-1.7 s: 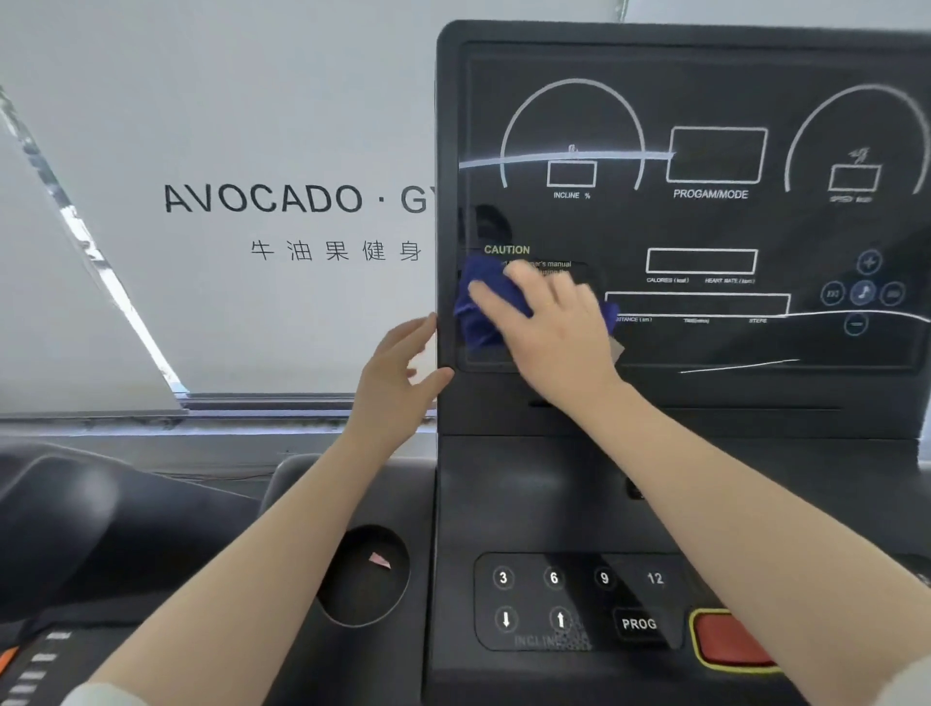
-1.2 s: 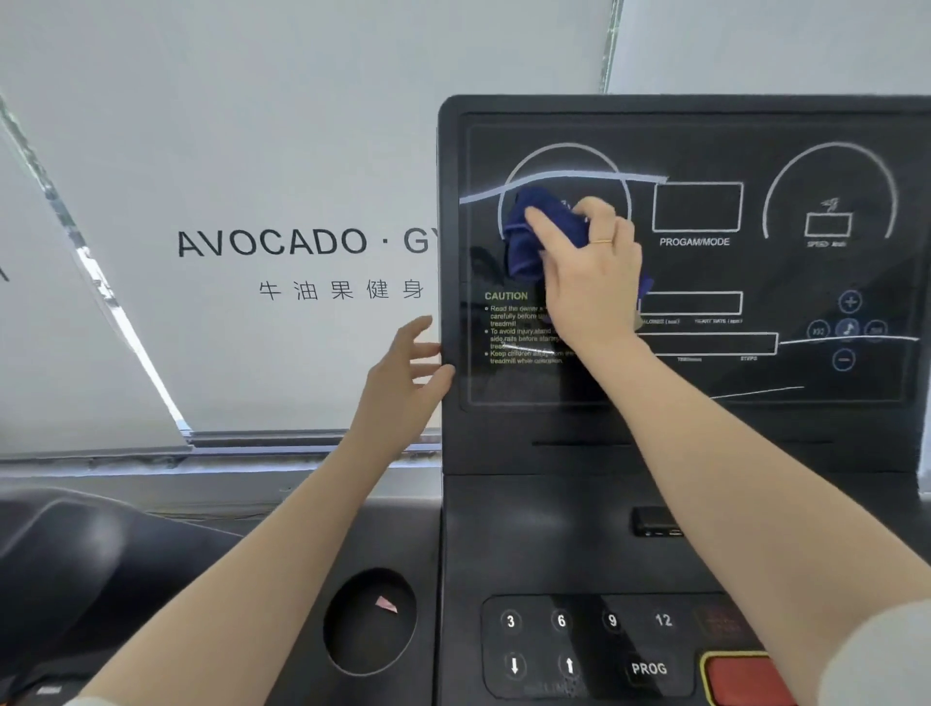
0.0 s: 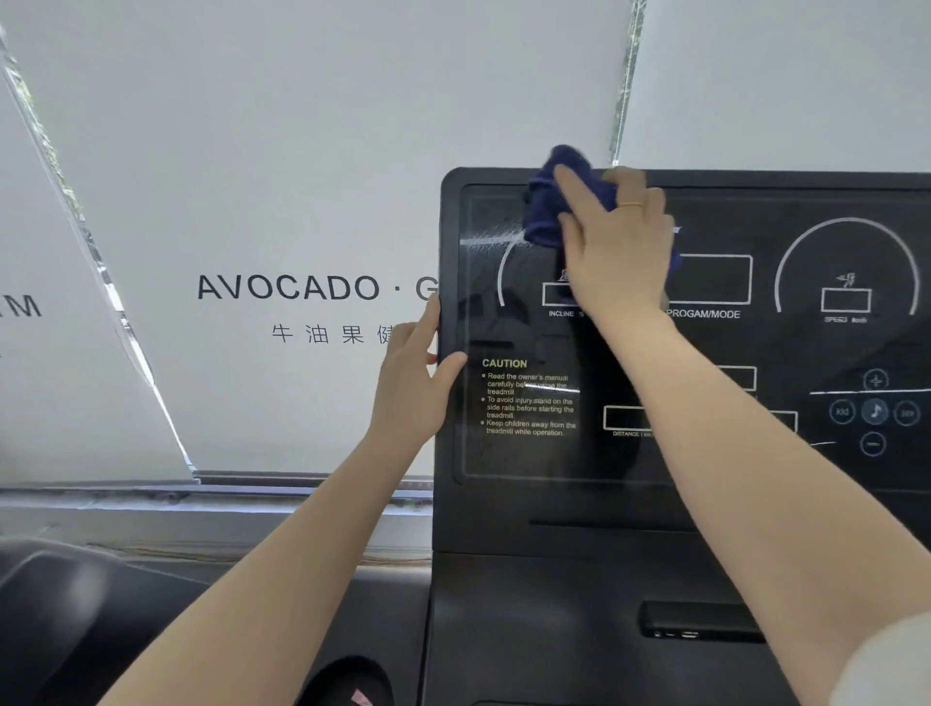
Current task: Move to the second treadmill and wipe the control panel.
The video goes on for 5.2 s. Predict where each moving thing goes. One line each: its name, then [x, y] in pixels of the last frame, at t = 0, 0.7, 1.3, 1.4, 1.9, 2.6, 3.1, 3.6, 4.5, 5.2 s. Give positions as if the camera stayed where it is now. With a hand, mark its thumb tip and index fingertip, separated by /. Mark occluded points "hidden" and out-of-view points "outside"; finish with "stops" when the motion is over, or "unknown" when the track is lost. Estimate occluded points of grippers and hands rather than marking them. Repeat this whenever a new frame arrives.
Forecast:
blue cleaning cloth: [585, 213] [510, 489] [561, 513] [619, 506] [613, 513] [676, 515] [849, 487] [930, 433] [672, 490] [586, 349]
left hand: [457, 346]/[431, 289] [430, 461]/[439, 413] [459, 492]/[433, 424] [470, 501]/[427, 436] [509, 517]/[430, 458] [561, 517]/[446, 476] [629, 526]/[527, 479] [701, 512]/[575, 476] [585, 496]/[547, 452] [499, 384]/[466, 311]
right hand: [571, 216]/[566, 171] [512, 506]/[470, 485] [563, 530]/[524, 505] [616, 518]/[580, 490] [605, 537]/[563, 514] [671, 541]/[622, 518] [831, 502]/[805, 455] outside [657, 519]/[619, 476] [580, 355]/[543, 320]

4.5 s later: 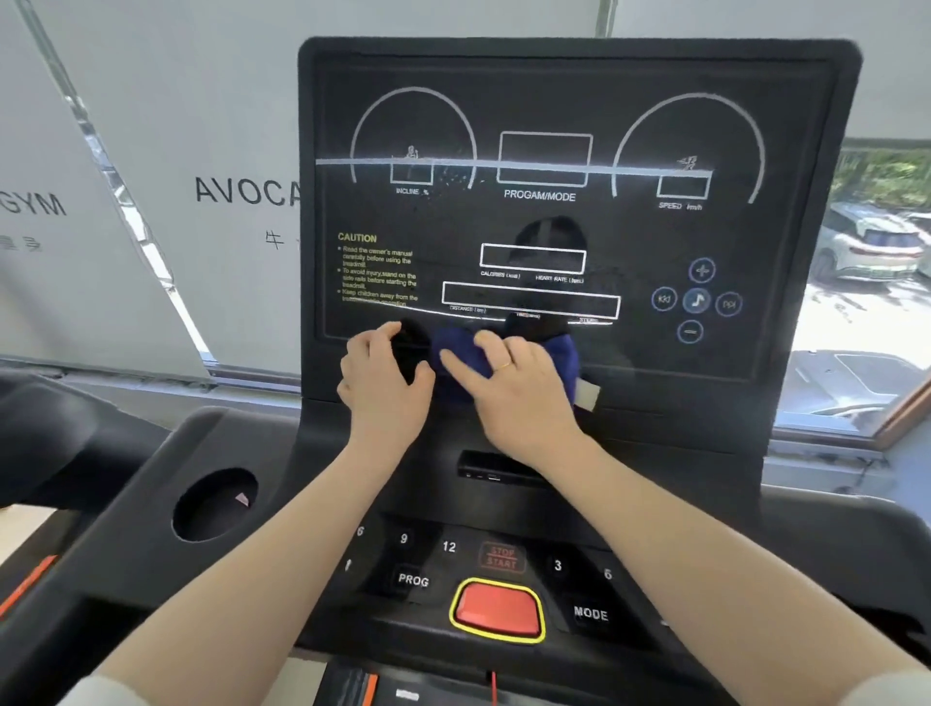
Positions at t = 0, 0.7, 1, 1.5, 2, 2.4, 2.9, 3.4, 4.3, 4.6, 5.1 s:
blue cleaning cloth: [500, 362] [435, 230] [503, 139] [464, 112] [506, 109] [518, 233] [573, 194] [670, 130] [704, 213] [805, 103] [790, 109]
left hand: [418, 359]/[392, 321] [347, 256]/[322, 187] [341, 223]/[326, 160] [330, 222]/[324, 161] [354, 220]/[324, 152] [449, 291]/[374, 209] [496, 323]/[395, 243] [509, 315]/[395, 245] [585, 350]/[501, 268] [570, 387]/[495, 300] [563, 390]/[495, 304]
right hand: [485, 386]/[453, 347] [431, 235]/[395, 199] [495, 147]/[491, 94] [452, 129]/[438, 70] [494, 130]/[480, 72] [511, 248]/[476, 221] [559, 207]/[537, 170] [654, 136]/[643, 89] [684, 221]/[661, 187] [806, 102]/[802, 48] [786, 103]/[805, 40]

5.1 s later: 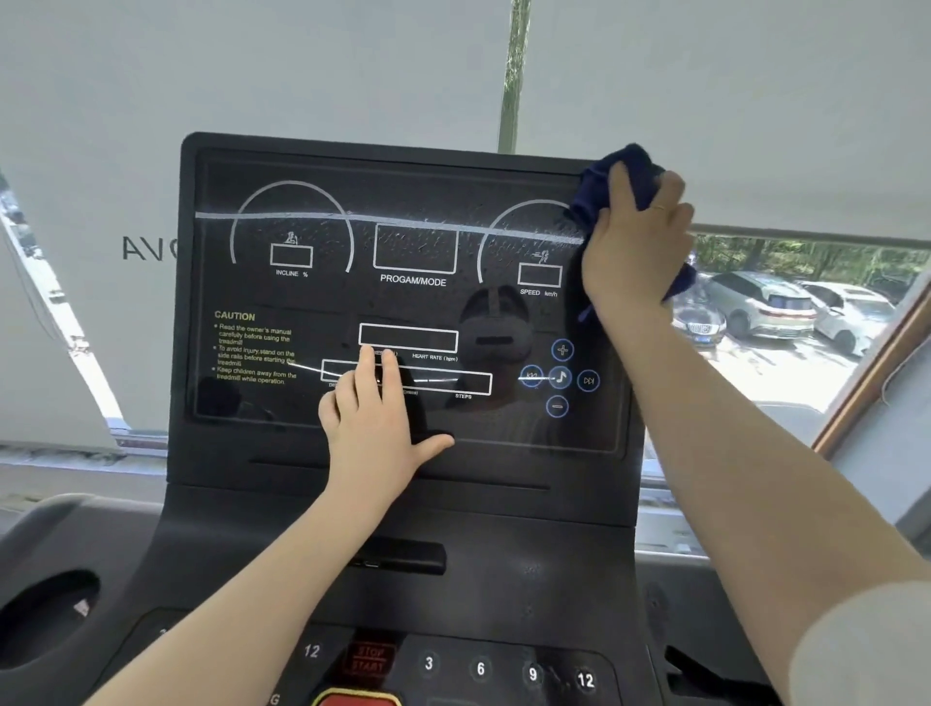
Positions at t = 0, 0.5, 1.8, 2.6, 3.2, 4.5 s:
blue cleaning cloth: [623, 215] [607, 342] [243, 483] [484, 593] [607, 634] [131, 638]
left hand: [447, 466]/[380, 380] [442, 436]/[381, 376] [158, 476]/[195, 454] [317, 549]/[306, 472] [363, 537]/[362, 475] [136, 562]/[174, 515]
right hand: [617, 211]/[626, 164] [596, 350]/[593, 311] [216, 530]/[187, 472] [467, 588]/[459, 563] [597, 628]/[599, 589] [95, 652]/[111, 624]

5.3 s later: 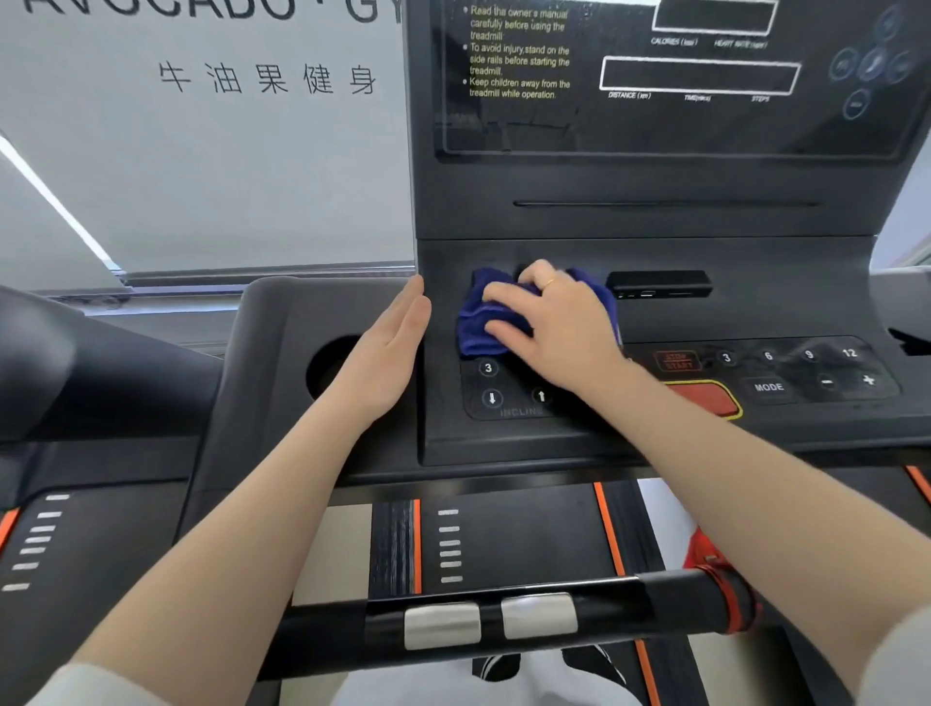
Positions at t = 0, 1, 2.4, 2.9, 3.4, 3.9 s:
blue cleaning cloth: [527, 311] [609, 372] [834, 313] [885, 355] [855, 397] [799, 411]
left hand: [425, 296]/[423, 272] [483, 306]/[426, 283] [763, 437]/[673, 319] [756, 439]/[667, 324] [754, 439]/[667, 324] [761, 436]/[677, 323]
right hand: [492, 319]/[494, 300] [582, 382]/[570, 365] [809, 314]/[796, 294] [874, 351]/[851, 332] [846, 399]/[820, 376] [782, 433]/[787, 390]

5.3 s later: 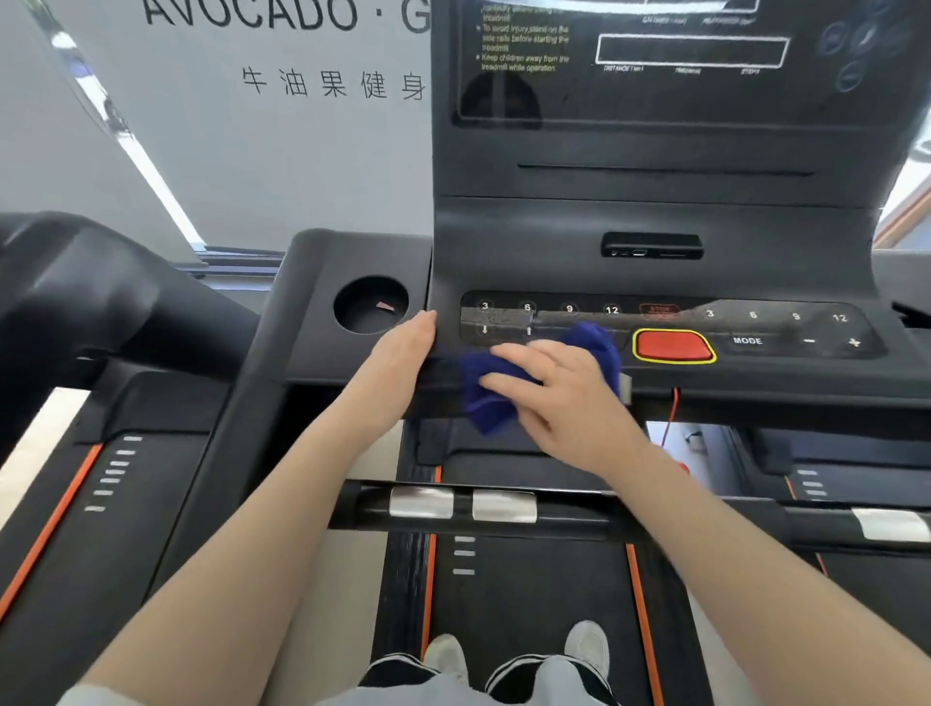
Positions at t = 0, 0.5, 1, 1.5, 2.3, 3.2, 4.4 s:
blue cleaning cloth: [535, 376] [523, 372] [709, 381] [669, 365] [737, 377] [903, 361] [486, 315]
left hand: [430, 310]/[433, 295] [442, 335]/[428, 304] [595, 376]/[530, 301] [593, 381]/[551, 321] [629, 366]/[570, 315] [701, 379]/[609, 329] [481, 365]/[412, 285]
right hand: [521, 397]/[488, 377] [500, 387]/[466, 362] [698, 402]/[655, 378] [639, 385]/[603, 366] [719, 403]/[685, 395] [883, 341]/[878, 325] [461, 331]/[433, 286]

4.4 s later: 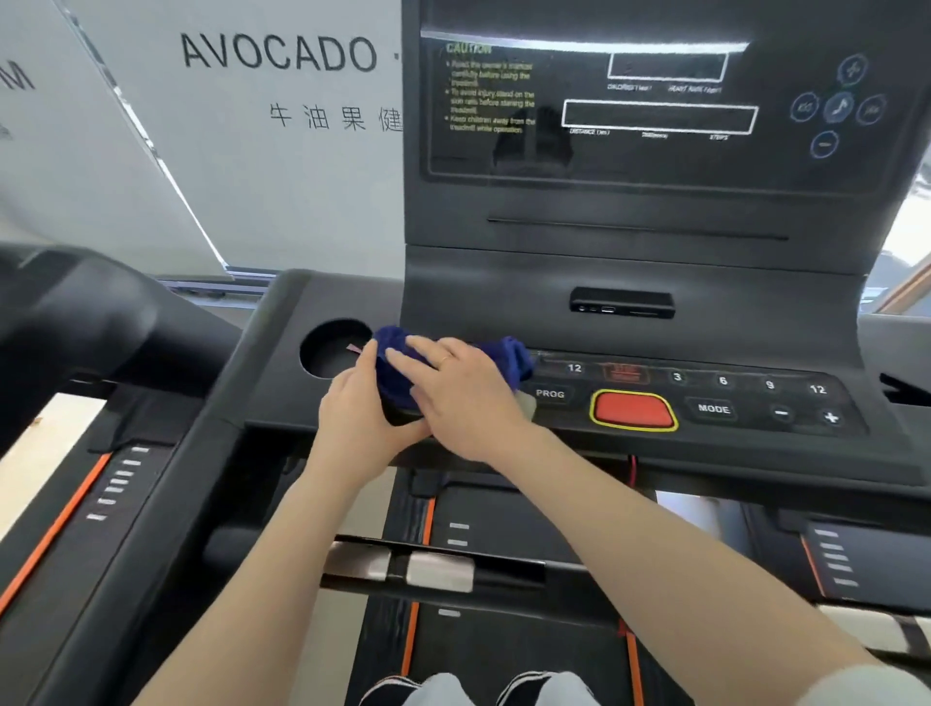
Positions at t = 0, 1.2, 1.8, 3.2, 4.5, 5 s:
blue cleaning cloth: [444, 367] [430, 408] [467, 421] [490, 180] [801, 207] [768, 191]
left hand: [436, 416]/[374, 332] [371, 354]/[390, 339] [379, 344]/[387, 329] [414, 204]/[397, 180] [609, 248]/[550, 207] [592, 237]/[558, 191]
right hand: [416, 382]/[392, 335] [414, 433]/[396, 396] [480, 433]/[434, 416] [512, 172]/[490, 141] [794, 220]/[792, 144] [762, 204]/[727, 148]

